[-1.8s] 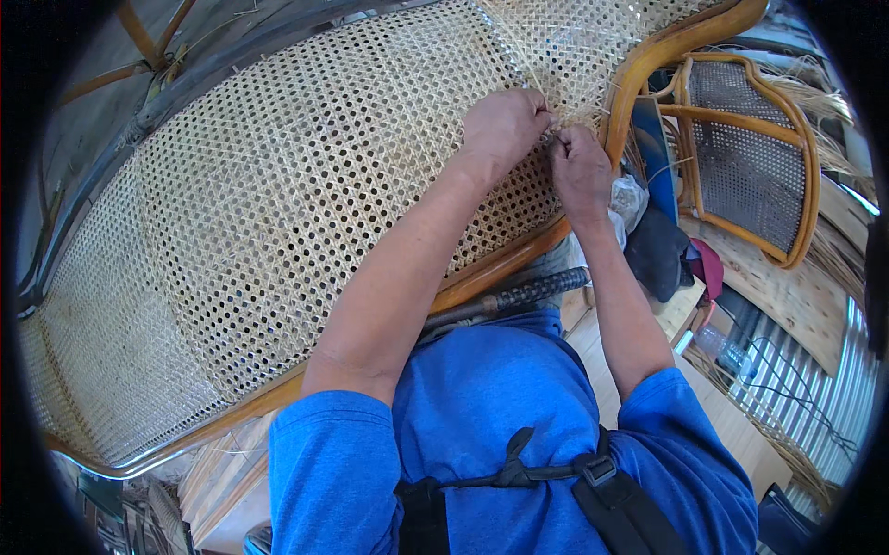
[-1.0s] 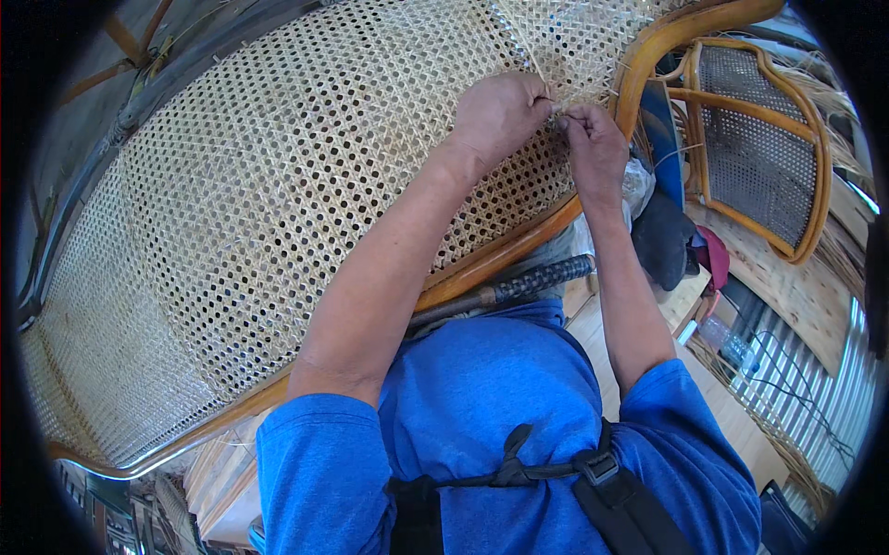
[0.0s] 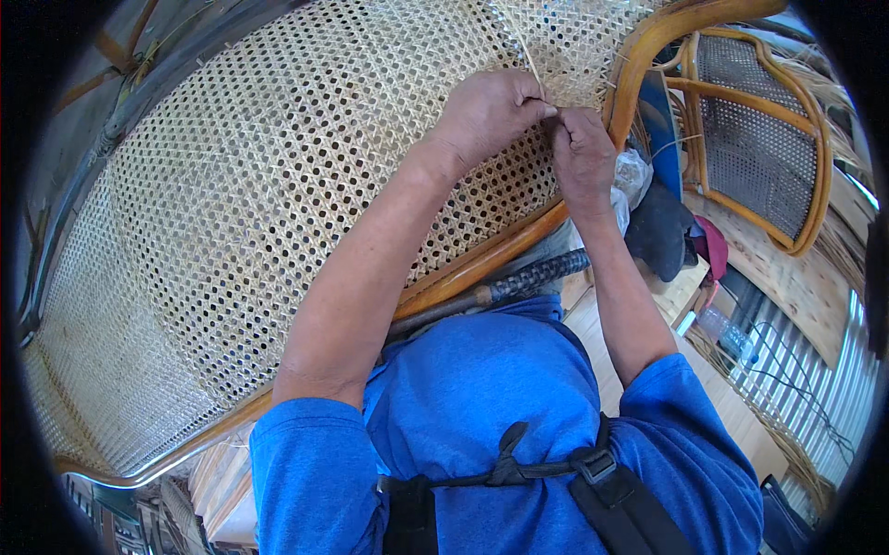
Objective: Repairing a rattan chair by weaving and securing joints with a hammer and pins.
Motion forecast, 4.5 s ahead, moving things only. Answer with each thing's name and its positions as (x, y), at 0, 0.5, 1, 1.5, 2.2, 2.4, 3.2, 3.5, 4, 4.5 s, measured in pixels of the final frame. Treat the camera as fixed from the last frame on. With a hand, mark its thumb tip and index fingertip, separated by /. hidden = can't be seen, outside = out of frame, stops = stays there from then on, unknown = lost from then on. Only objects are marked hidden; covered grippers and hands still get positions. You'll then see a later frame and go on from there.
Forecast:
hammer with black wrapped handle: (481, 296) (481, 296) (481, 296) (547, 309) (617, 191) (601, 200) (607, 198) (607, 192) (595, 198) (600, 199)
thin rattan strip: (528, 55) (524, 50) (541, 40) (573, 40) (578, 49) stops
small metal pin: (557, 112) (545, 99) (540, 93) (533, 89) stops
left hand: (545, 110)/(538, 101) (542, 97)/(533, 88) (536, 91)/(520, 87) (534, 90)/(510, 85) (539, 95)/(512, 88) (535, 91)/(511, 87) (535, 87)/(515, 86) (530, 85)/(513, 79) (529, 84)/(515, 79) (537, 88)/(516, 85)
right hand: (560, 124)/(557, 117) (560, 114)/(559, 111) (500, 239)/(500, 223) (546, 331)/(546, 308) (599, 216)/(604, 223) (587, 216)/(593, 222) (585, 223)/(591, 219) (583, 211)/(590, 211) (578, 209)/(588, 211) (581, 218)/(591, 220)

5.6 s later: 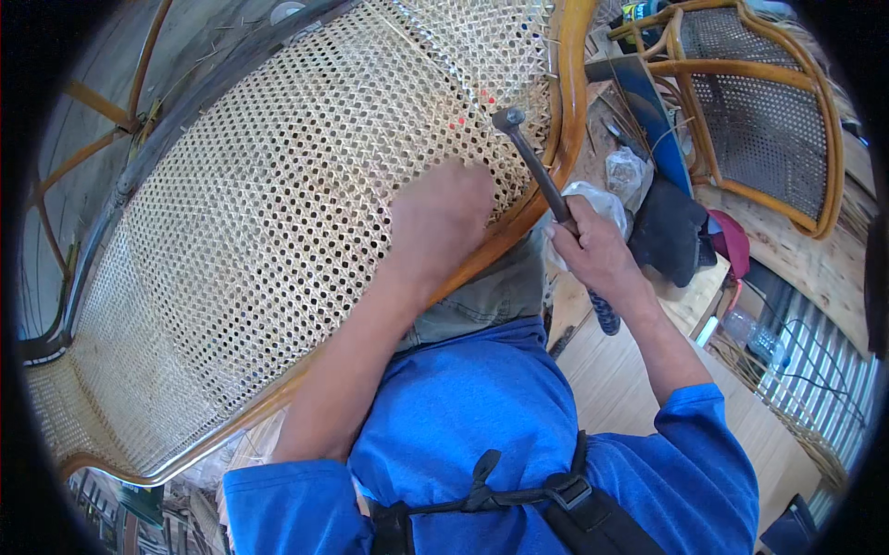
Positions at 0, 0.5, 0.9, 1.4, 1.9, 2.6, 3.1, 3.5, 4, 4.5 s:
hammer with black wrapped handle: (558, 208) (552, 202) (551, 202) (562, 200) (549, 232) (451, 323) stops
thin rattan strip: (431, 55) (431, 55) (431, 55) (431, 55) (431, 55) (431, 55) (431, 55) (431, 55) (416, 40) (460, 51)
small metal pin: hidden hidden hidden hidden hidden hidden (454, 224) (458, 243) (502, 107) (498, 110)
left hand: (483, 191)/(475, 180) (501, 230)/(496, 217) (500, 229)/(496, 213) (500, 227)/(495, 212) (456, 226)/(459, 209) (311, 226)/(433, 190) (433, 224)/(452, 224) (442, 250)/(444, 244) (465, 88)/(452, 99) (484, 90)/(476, 86)
right hand: (553, 227)/(567, 218) (545, 205)/(557, 208) (545, 207)/(556, 209) (554, 212)/(563, 220) (538, 243)/(552, 247) (422, 257)/(426, 236) (468, 220)/(461, 206) (472, 230)/(468, 234) (505, 105)/(506, 105) (505, 109)/(507, 105)

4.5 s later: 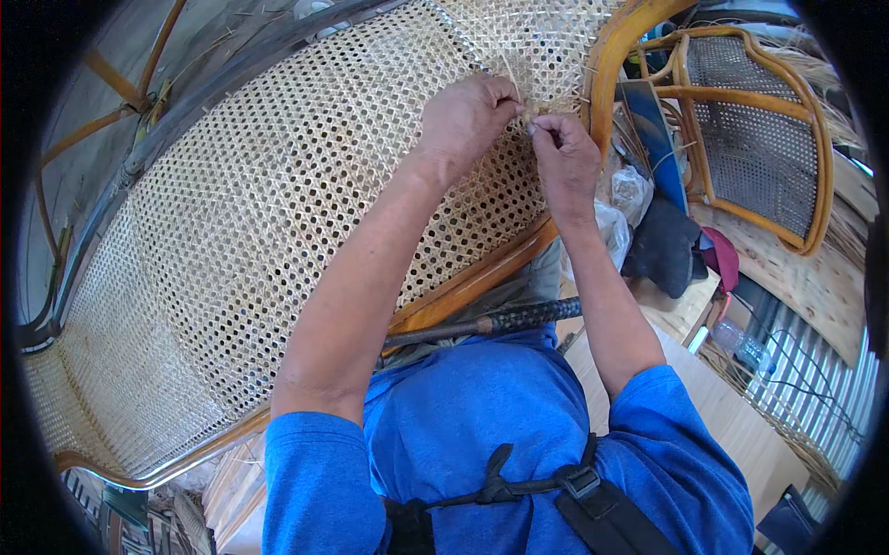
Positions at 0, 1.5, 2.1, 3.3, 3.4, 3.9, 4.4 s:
hammer with black wrapped handle: (481, 326) (481, 326) (481, 326) (477, 327) (485, 329) (610, 239) (596, 207)
thin rattan strip: (508, 69) (504, 74) (494, 75) (476, 53) stops
small metal pin: (528, 126) (526, 118) (523, 123) (508, 110) stops
left hand: (517, 106)/(508, 102) (514, 109)/(509, 105) (514, 117)/(511, 118) (506, 108)/(503, 105) (506, 108)/(499, 105) (502, 108)/(483, 108) (506, 108)/(486, 106)
right hand: (534, 127)/(536, 123) (535, 126)/(535, 119) (536, 136)/(530, 125) (490, 334)/(487, 307) (495, 344)/(491, 314) (588, 271)/(595, 267) (575, 229)/(590, 225)

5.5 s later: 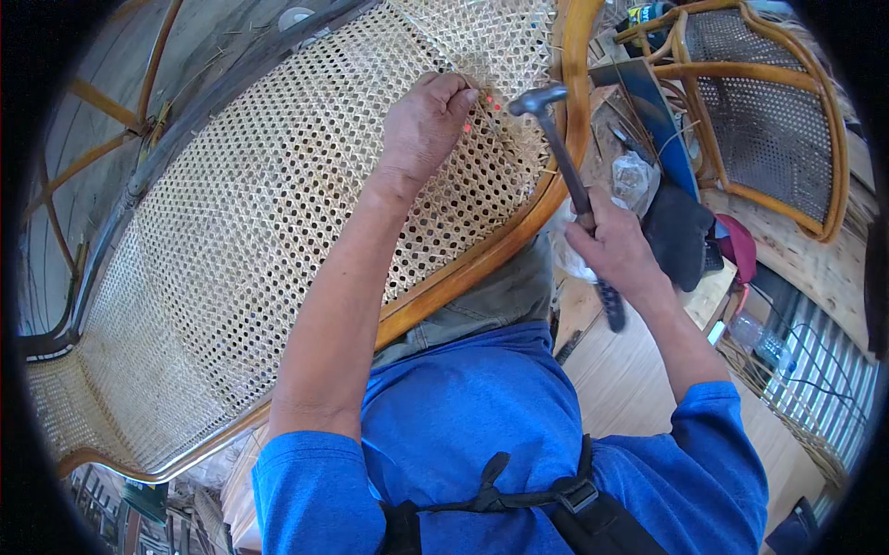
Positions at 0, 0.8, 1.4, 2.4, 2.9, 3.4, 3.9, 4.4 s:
hammer with black wrapped handle: (578, 197) (560, 194) (560, 201) (564, 213) (589, 203) (553, 277) (578, 265) (588, 257)
thin rattan strip: (431, 50) (430, 52) (431, 52) (449, 63) stops
left hand: (476, 93)/(468, 92) (479, 95)/(469, 98) (474, 96)/(469, 96) (510, 267)/(513, 211) (527, 247)/(513, 189) (417, 181)/(381, 138) (339, 219)/(314, 186) (397, 221)/(373, 182)
right hand: (567, 223)/(581, 212) (559, 206)/(575, 198) (554, 208)/(569, 199) (549, 206)/(562, 202) (573, 205)/(583, 207) (538, 294)/(552, 288) (566, 280)/(578, 276) (579, 266)/(585, 266)

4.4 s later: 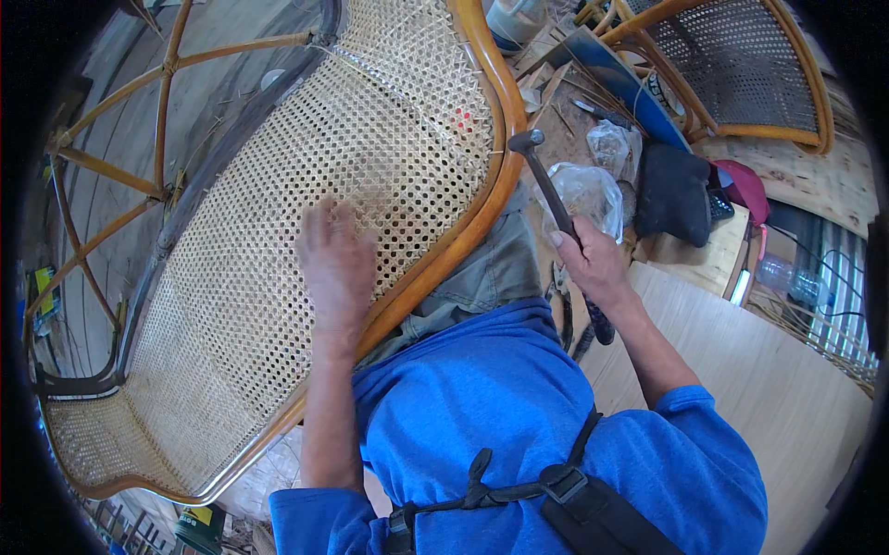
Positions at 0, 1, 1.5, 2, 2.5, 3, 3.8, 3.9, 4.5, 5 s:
hammer with black wrapped handle: (565, 226) (555, 224) (555, 235) (564, 227) (560, 250) (451, 307) (442, 314) stops
left hand: (378, 231)/(352, 203) (486, 245)/(479, 205) (484, 244)/(478, 203) (478, 212)/(469, 180) (485, 186)/(484, 178) (275, 251)/(286, 252) (375, 283)/(366, 249) (374, 282)/(366, 249) (355, 257)/(350, 240) (415, 172)/(470, 173)
right hand: (557, 237)/(566, 236) (547, 241)/(565, 238) (545, 242)/(563, 242) (554, 239)/(567, 244) (552, 259)/(560, 269) (466, 321)/(467, 301) (576, 214)/(576, 209) (580, 215)/(581, 211) (610, 196)/(608, 193) (474, 219)/(465, 206)

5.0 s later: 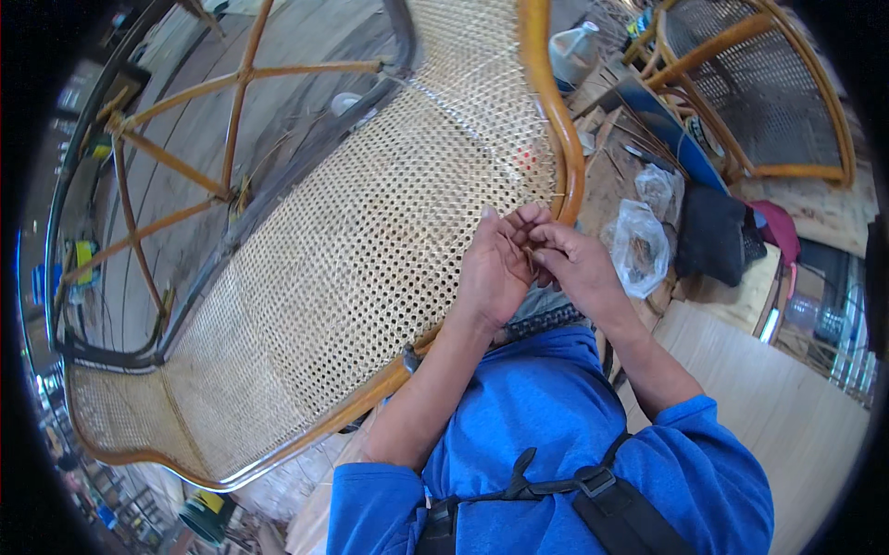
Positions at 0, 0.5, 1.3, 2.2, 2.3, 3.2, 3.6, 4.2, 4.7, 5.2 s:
thin rattan strip: (451, 114) (451, 114) (451, 114) (451, 114) (451, 114) (473, 115) (466, 115) (466, 124) stops
small metal pin: hidden (539, 223) (514, 238) (521, 234) (513, 223) (509, 153) stops
left hand: (488, 208)/(536, 213) (512, 232)/(527, 242) (509, 249)/(517, 247) (516, 244)/(517, 244) (510, 230)/(511, 231) (497, 141)/(491, 144) (495, 143)/(491, 148) (496, 154)/(496, 155) stops
right hand: (537, 253)/(530, 241) (543, 217)/(538, 217) (520, 228)/(516, 229) (525, 225)/(520, 232) (519, 216)/(513, 219) (513, 153)/(513, 149) (514, 156)/(514, 151) (517, 159)/(510, 149) (519, 165)/(514, 163) (519, 160)/(518, 158)

